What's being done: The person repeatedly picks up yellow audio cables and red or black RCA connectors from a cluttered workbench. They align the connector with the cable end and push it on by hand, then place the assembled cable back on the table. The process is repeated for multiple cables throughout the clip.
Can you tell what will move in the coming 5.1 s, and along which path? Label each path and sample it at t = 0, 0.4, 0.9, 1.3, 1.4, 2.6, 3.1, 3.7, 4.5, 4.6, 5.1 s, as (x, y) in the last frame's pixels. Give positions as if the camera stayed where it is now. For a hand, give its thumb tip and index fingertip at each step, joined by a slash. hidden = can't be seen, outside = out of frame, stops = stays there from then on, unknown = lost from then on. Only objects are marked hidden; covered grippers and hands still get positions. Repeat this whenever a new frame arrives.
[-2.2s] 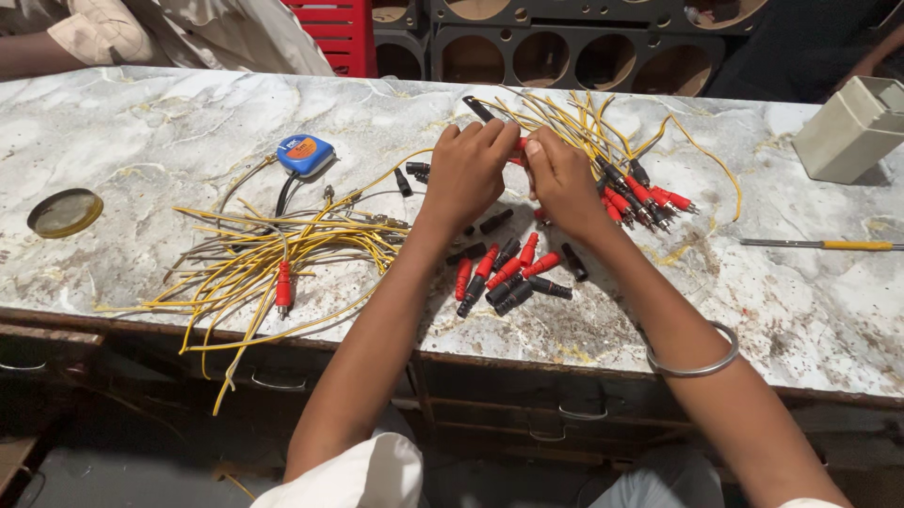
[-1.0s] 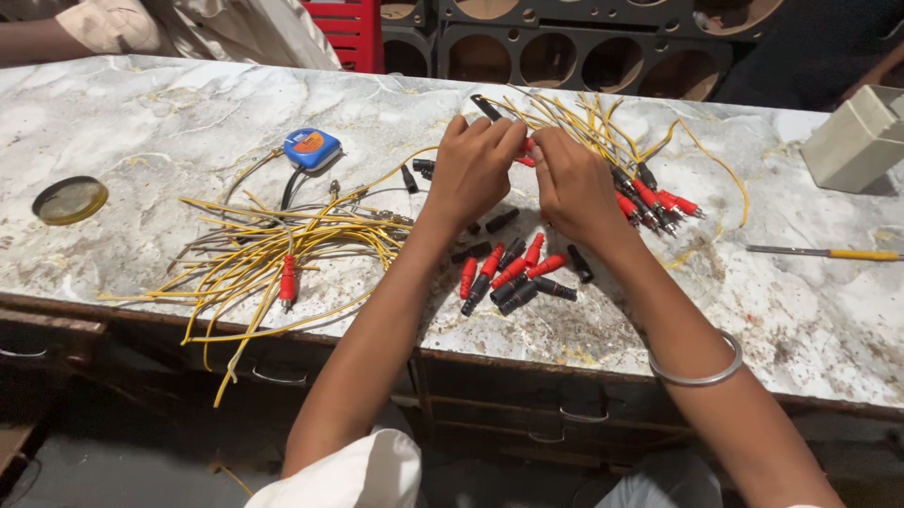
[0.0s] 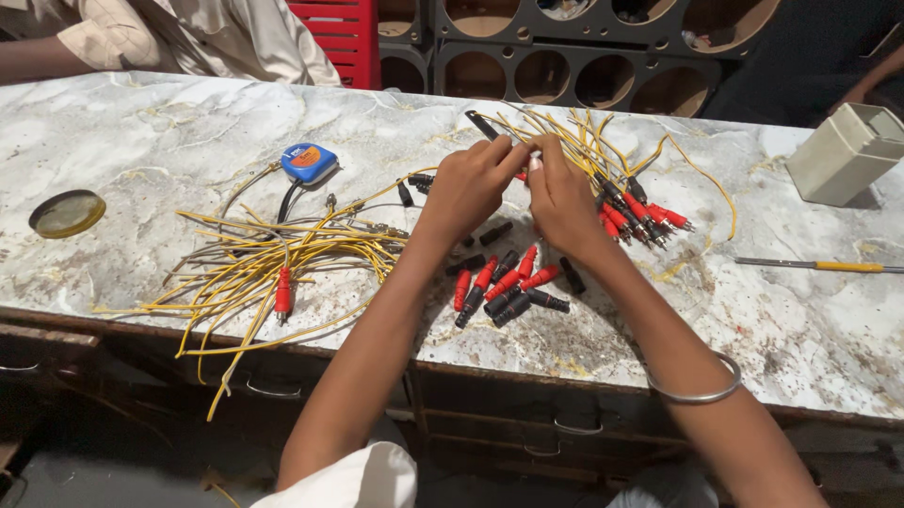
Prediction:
yellow cable with red RCA plug: (528, 155) (521, 142) (596, 113) (576, 109) (550, 121) (520, 141) (520, 149) stops
left hand: (504, 173)/(516, 156) (501, 143)/(485, 141) (414, 104)/(402, 117) (520, 139)/(510, 130) (544, 153)/(535, 133) (497, 149)/(506, 139) (497, 159)/(501, 154) (521, 151)/(512, 146) (516, 159)/(512, 156) (515, 160)/(506, 159) (516, 153)/(515, 151)
right hand: (538, 159)/(531, 165) (569, 135)/(556, 162) (650, 120)/(628, 141) (603, 133)/(583, 150) (588, 133)/(568, 147) (544, 148)/(540, 135) (548, 148)/(540, 141) (532, 155)/(529, 146) (529, 161)/(521, 147) (528, 164)/(518, 150) (531, 157)/(525, 144)

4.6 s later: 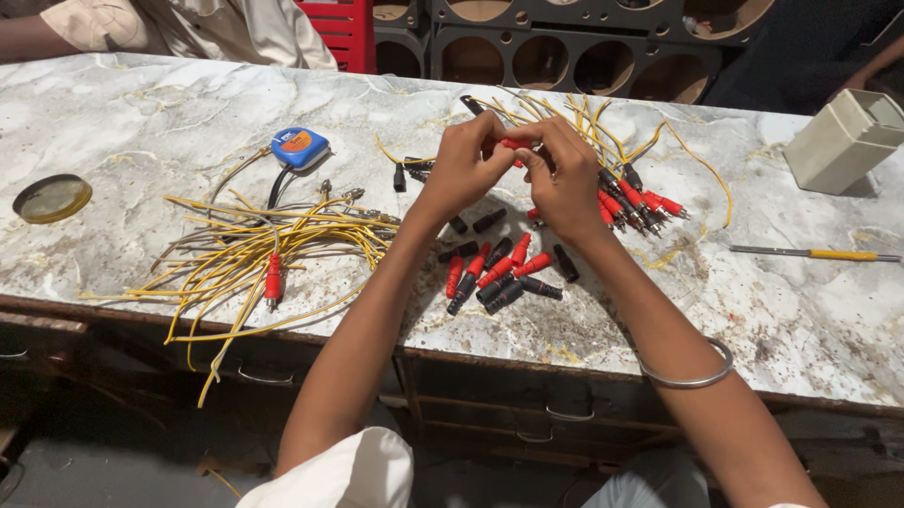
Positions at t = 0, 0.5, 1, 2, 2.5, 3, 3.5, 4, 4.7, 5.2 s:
yellow cable with red RCA plug: (508, 143) (511, 139) (521, 141) (530, 137) (530, 139) (535, 144) (536, 142) (534, 134) (527, 133) (513, 141)
left hand: (510, 146)/(502, 145) (512, 139)/(511, 137) (515, 143)/(515, 148) (527, 146)/(526, 146) (527, 150)/(525, 146) (529, 149)/(529, 149) (526, 150)/(527, 154) (524, 140)/(529, 142) (520, 138)/(517, 144) (515, 142)/(504, 136)
right hand: (523, 150)/(513, 135) (527, 143)/(521, 130) (543, 134)/(537, 129) (543, 139)/(545, 126) (539, 145)/(545, 136) (540, 149)/(549, 144) (542, 150)/(550, 143) (560, 134)/(563, 103) (548, 133)/(544, 105) (529, 154)/(526, 133)

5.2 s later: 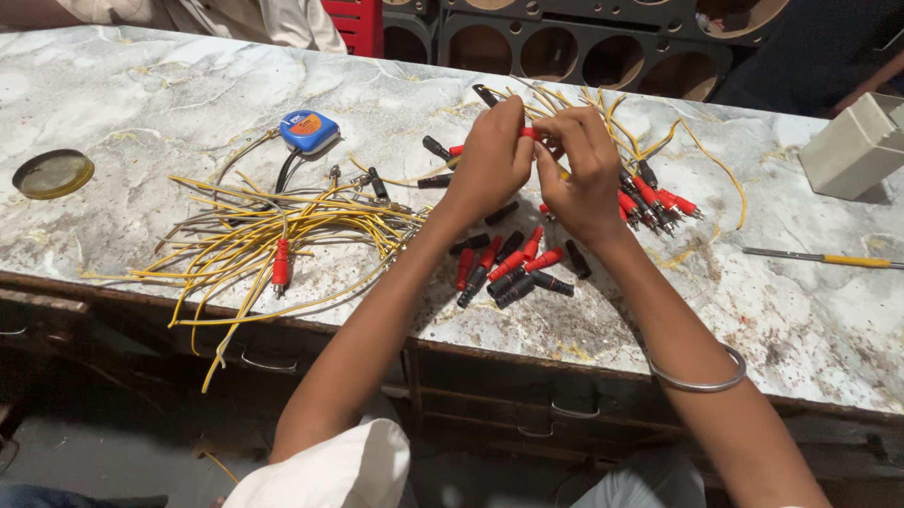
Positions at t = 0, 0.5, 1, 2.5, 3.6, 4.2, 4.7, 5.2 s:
yellow cable with red RCA plug: (525, 133) (536, 126) (538, 138) (562, 99) (565, 126) hidden hidden hidden
yellow cable with metal plug tip: hidden hidden hidden hidden hidden hidden (373, 226) (466, 97)
red RCA connector sleeve: (551, 180) (551, 180) (551, 180) (551, 180) (551, 180) (551, 171) (535, 159) (525, 139)
left hand: (527, 135)/(515, 128) (534, 139)/(533, 127) (517, 150)/(524, 141) (489, 110)/(485, 108) (464, 82)/(443, 61) (398, 135)/(397, 133) (437, 202)/(433, 192) (479, 96)/(473, 97)
right hand: (541, 147)/(540, 126) (552, 133)/(547, 115) (550, 138)/(552, 131) (614, 111)/(612, 99) (568, 172)/(574, 175) (543, 167)/(558, 164) (530, 162)/(546, 158) (524, 151)/(535, 143)

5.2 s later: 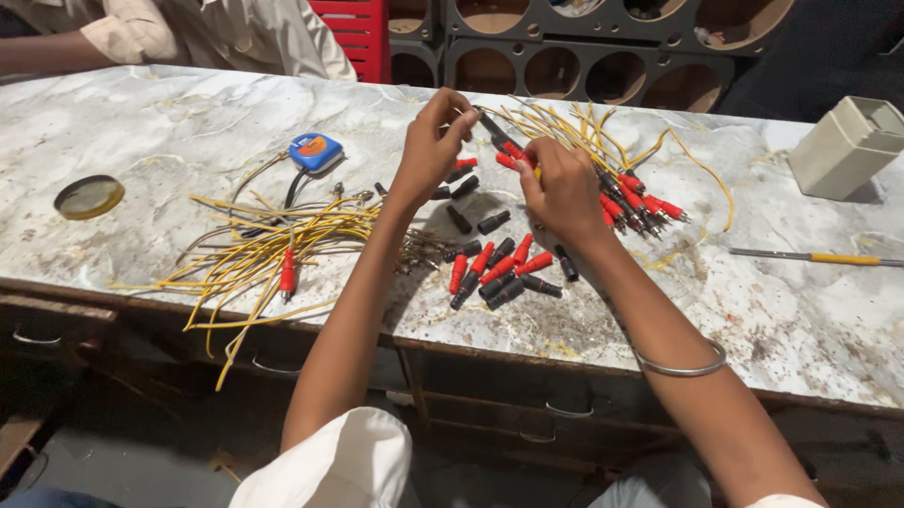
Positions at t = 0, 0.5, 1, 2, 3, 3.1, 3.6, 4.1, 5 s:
yellow cable with metal plug tip: (463, 116) (408, 200) (426, 209) (517, 152) (620, 126) (616, 124) (615, 118) (616, 116) (549, 133)
red RCA connector sleeve: (516, 152) (529, 139) (525, 145) hidden (512, 145) (510, 136) (508, 125) (516, 133) (510, 133)
left hand: (475, 114)/(469, 116) (521, 132)/(515, 100) (526, 143)/(531, 137) (522, 159)/(519, 151) (518, 151)/(524, 111) (517, 144)/(523, 106) (512, 120)/(511, 108) (520, 141)/(515, 123) (504, 122)/(497, 122)
right hand: (520, 165)/(530, 156) (533, 153)/(537, 136) (519, 172)/(531, 131) (534, 154)/(526, 136) (565, 134)/(568, 127) (568, 132)/(570, 124) (568, 126)/(569, 119) (570, 128)/(573, 119) (564, 130)/(567, 123)

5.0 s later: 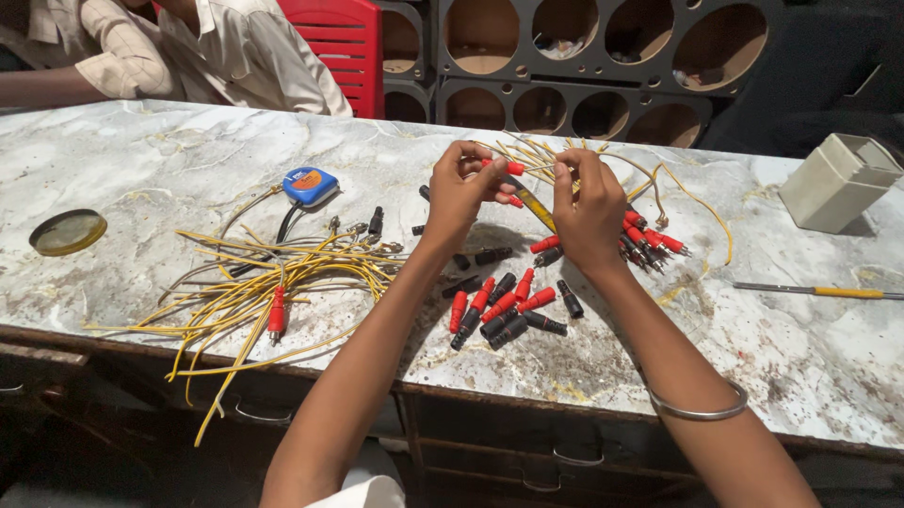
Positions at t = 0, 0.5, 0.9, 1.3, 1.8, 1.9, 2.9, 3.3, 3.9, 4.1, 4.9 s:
red RCA connector sleeve: (506, 168) (520, 169) (528, 170) stops
left hand: (499, 157)/(491, 157) (498, 157)/(503, 164) (504, 160)/(504, 165) (495, 156)/(503, 164) (500, 171)/(504, 163) (503, 169)/(505, 162) (506, 171)/(497, 161) (512, 174)/(496, 172) (506, 170)/(502, 161) (508, 176)/(494, 167) (491, 192)/(513, 149)
right hand: (559, 165)/(562, 158) (559, 168)/(555, 161) (537, 178)/(542, 161) (544, 175)/(548, 157) (546, 175)/(550, 156) (547, 173)/(552, 157) (539, 177)/(549, 164) (544, 174)/(552, 161) (546, 173)/(554, 162) (541, 174)/(551, 162) (541, 179)/(548, 165)

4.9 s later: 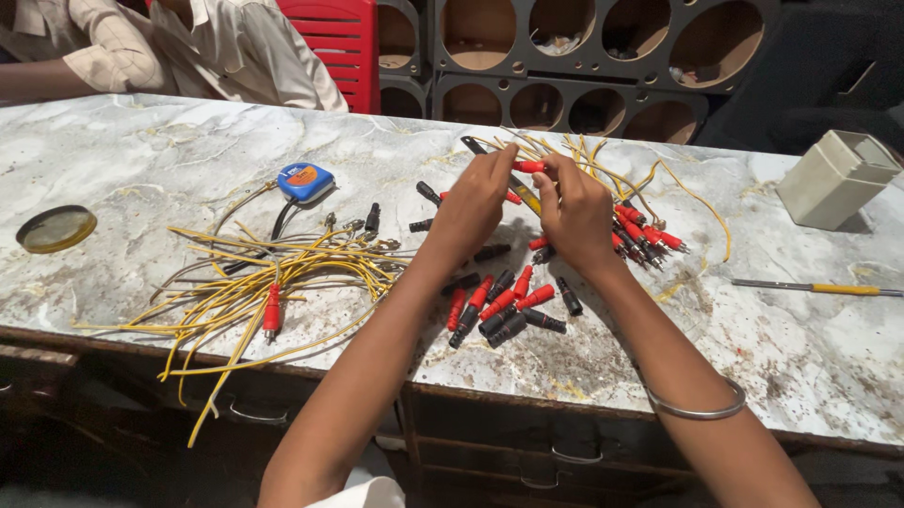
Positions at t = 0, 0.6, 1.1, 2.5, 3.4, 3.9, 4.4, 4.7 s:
yellow cable with metal plug tip: (544, 167) (507, 166) (533, 167) (537, 169) (529, 171) (517, 173) stops
left hand: (489, 189)/(511, 145) (485, 186)/(501, 160) (514, 190)/(525, 148) (523, 189)/(529, 170) (509, 195)/(519, 172) (505, 196)/(522, 163) (499, 196)/(512, 175) (499, 192)/(508, 175)

